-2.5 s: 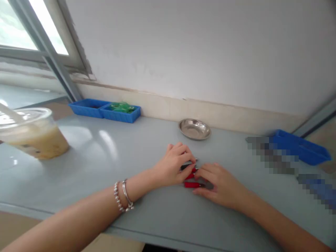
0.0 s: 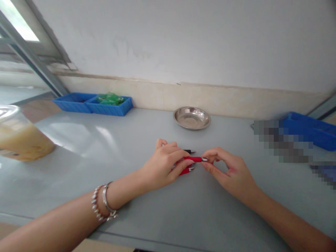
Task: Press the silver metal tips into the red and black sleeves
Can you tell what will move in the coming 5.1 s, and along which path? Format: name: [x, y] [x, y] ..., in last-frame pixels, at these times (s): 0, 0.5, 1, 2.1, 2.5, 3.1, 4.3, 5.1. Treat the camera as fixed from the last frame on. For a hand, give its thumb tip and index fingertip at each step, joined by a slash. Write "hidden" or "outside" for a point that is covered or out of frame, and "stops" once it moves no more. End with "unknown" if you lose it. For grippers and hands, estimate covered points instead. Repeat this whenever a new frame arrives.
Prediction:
pen barrel with red sleeve: [194, 160] [194, 161] [196, 161] [196, 192] [193, 202] [197, 174] [195, 168] [195, 168]
pen barrel with red sleeve: [184, 172] [184, 172] [184, 172] [185, 171] [185, 170] [186, 163] [195, 162] [196, 160]
silver metal pen tip: [205, 160] [205, 161] [207, 161] [207, 157] [212, 157] stops
silver metal pen tip: [192, 169] [192, 169] [192, 169] [192, 168] [192, 168] [194, 161] [207, 160] [208, 160]
left hand: [191, 161]/[189, 163] [191, 163]/[189, 164] [190, 159]/[185, 168] [196, 194]/[186, 182] [189, 174]/[185, 170] [189, 165]/[184, 164] [194, 167]/[189, 165] [194, 164]/[190, 162]
right hand: [203, 163]/[203, 162] [203, 163]/[203, 163] [204, 166]/[205, 165] [209, 157]/[206, 159] [194, 215]/[194, 193] [197, 178]/[199, 179] [204, 163]/[205, 165] [206, 163]/[205, 164]

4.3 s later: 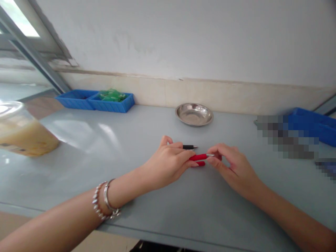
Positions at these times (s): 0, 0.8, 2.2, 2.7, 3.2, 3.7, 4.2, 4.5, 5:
pen barrel with red sleeve: [198, 164] [198, 164] [198, 164] [198, 164] [197, 166] [194, 172] [196, 173] [194, 175] [194, 176]
pen barrel with red sleeve: [198, 157] [198, 156] [193, 155] [192, 159] [191, 161] [193, 166] [192, 169] stops
left hand: [197, 162]/[191, 160] [197, 159]/[192, 157] [190, 157]/[189, 156] [191, 160]/[188, 158] [190, 162]/[189, 161] [189, 166]/[192, 166] [194, 177]/[191, 169] [189, 164]/[187, 161] [183, 161]/[179, 160]
right hand: [207, 158]/[208, 161] [209, 158]/[207, 159] [217, 155]/[212, 157] [202, 170]/[201, 163] [204, 166]/[202, 168] [202, 171]/[203, 174] [200, 174]/[198, 164] [199, 176]/[200, 172] [198, 178]/[197, 170]

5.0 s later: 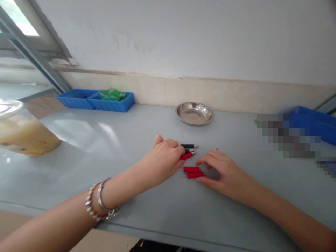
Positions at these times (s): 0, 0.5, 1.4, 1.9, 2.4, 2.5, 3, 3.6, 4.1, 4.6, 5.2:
pen barrel with red sleeve: [186, 156] [197, 155] [200, 154] [199, 153] [199, 153] [199, 152] [197, 149] [189, 152] [188, 151] [189, 154] [188, 146]
pen barrel with black sleeve: [186, 151] [186, 151] [186, 151] [186, 151] [186, 151] [186, 151] [186, 151] [186, 151] [185, 156] [185, 158] [184, 165]
silver metal pen tip: [194, 153] [209, 151] [212, 155] [211, 154] [211, 154] [211, 153] [213, 149] [218, 154] stops
silver metal pen tip: [192, 150] [192, 150] [192, 150] [192, 150] [192, 150] [192, 150] [192, 150] [192, 150] [192, 155] [193, 158] [194, 164]
left hand: [183, 160]/[179, 159] [194, 160]/[192, 157] [194, 156]/[195, 155] [193, 155]/[194, 153] [192, 153]/[195, 153] [192, 152]/[194, 152] [190, 150]/[193, 149] [185, 152]/[183, 154] [184, 151]/[183, 152] [185, 152]/[184, 154] [184, 146]/[185, 144]
right hand: [198, 177]/[197, 170] [202, 166]/[205, 168] [213, 155]/[216, 167] [212, 153]/[215, 163] [213, 152]/[213, 160] [211, 153]/[211, 161] [213, 154]/[211, 154] [217, 155]/[225, 167] stops

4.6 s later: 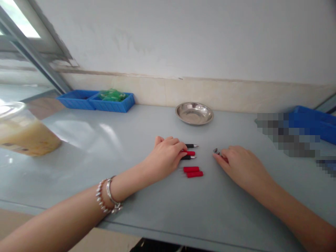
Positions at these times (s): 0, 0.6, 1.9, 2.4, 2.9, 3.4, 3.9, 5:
pen barrel with red sleeve: [190, 153] [189, 146] [181, 140] [193, 145] [195, 162] [200, 162] [202, 157] [197, 164]
pen barrel with black sleeve: [185, 157] [184, 165] [184, 165] [184, 162] [184, 162] [185, 161] [183, 157] [196, 157]
silver metal pen tip: [193, 157] [195, 164] [195, 164] [193, 159] [193, 159] [193, 159] [191, 155] [204, 157]
left hand: [186, 152]/[184, 154] [184, 146]/[185, 144] [175, 142]/[180, 138] [185, 146]/[190, 145] [184, 161]/[195, 160] [180, 165]/[186, 155] [180, 162]/[181, 157] [186, 160]/[197, 155]
right hand: [217, 155]/[225, 166] [215, 155]/[226, 165] [208, 158]/[210, 160] [198, 175]/[191, 161] [201, 164]/[203, 160] [204, 162]/[204, 164] [206, 158]/[205, 158] [204, 157]/[209, 166]

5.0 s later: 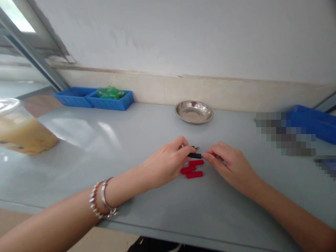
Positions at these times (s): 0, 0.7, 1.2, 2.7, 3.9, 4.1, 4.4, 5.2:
pen barrel with black sleeve: [195, 155] [196, 156] [196, 153] [196, 152] [187, 157] stops
silver metal pen tip: [197, 148] [197, 148] [197, 148] [197, 148] [197, 148] [197, 153] [197, 148] [206, 150]
left hand: [185, 158]/[196, 154] [186, 159]/[197, 154] [189, 154]/[196, 151] [189, 155]/[195, 151] [183, 151]/[187, 143] [183, 152]/[185, 149] [183, 150]/[184, 148] [191, 150]/[192, 148]
right hand: [204, 155]/[209, 165] [206, 157]/[206, 162] [205, 154]/[203, 155] [205, 154]/[205, 157] [213, 155]/[219, 157] [214, 155]/[217, 153] [202, 162]/[199, 154] [209, 149]/[212, 164]

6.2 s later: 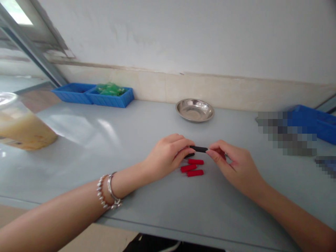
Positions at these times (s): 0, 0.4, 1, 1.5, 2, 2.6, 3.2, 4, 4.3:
pen barrel with black sleeve: [198, 149] [200, 150] [198, 148] [188, 149] [186, 150] [186, 151] [185, 152] [187, 153] [188, 153]
left hand: [193, 150]/[195, 148] [193, 151]/[195, 149] [192, 149]/[194, 148] [184, 150]/[184, 149] [182, 149]/[182, 149] [178, 180]/[189, 150] [182, 173]/[190, 153] [192, 183]/[192, 155] [192, 181]/[192, 155]
right hand: [209, 152]/[211, 158] [210, 150]/[211, 158] [211, 153]/[212, 153] [216, 154]/[215, 158] [213, 155]/[212, 156] [199, 165]/[194, 153] [193, 180]/[190, 156] [192, 173]/[188, 155] [190, 173]/[188, 154]

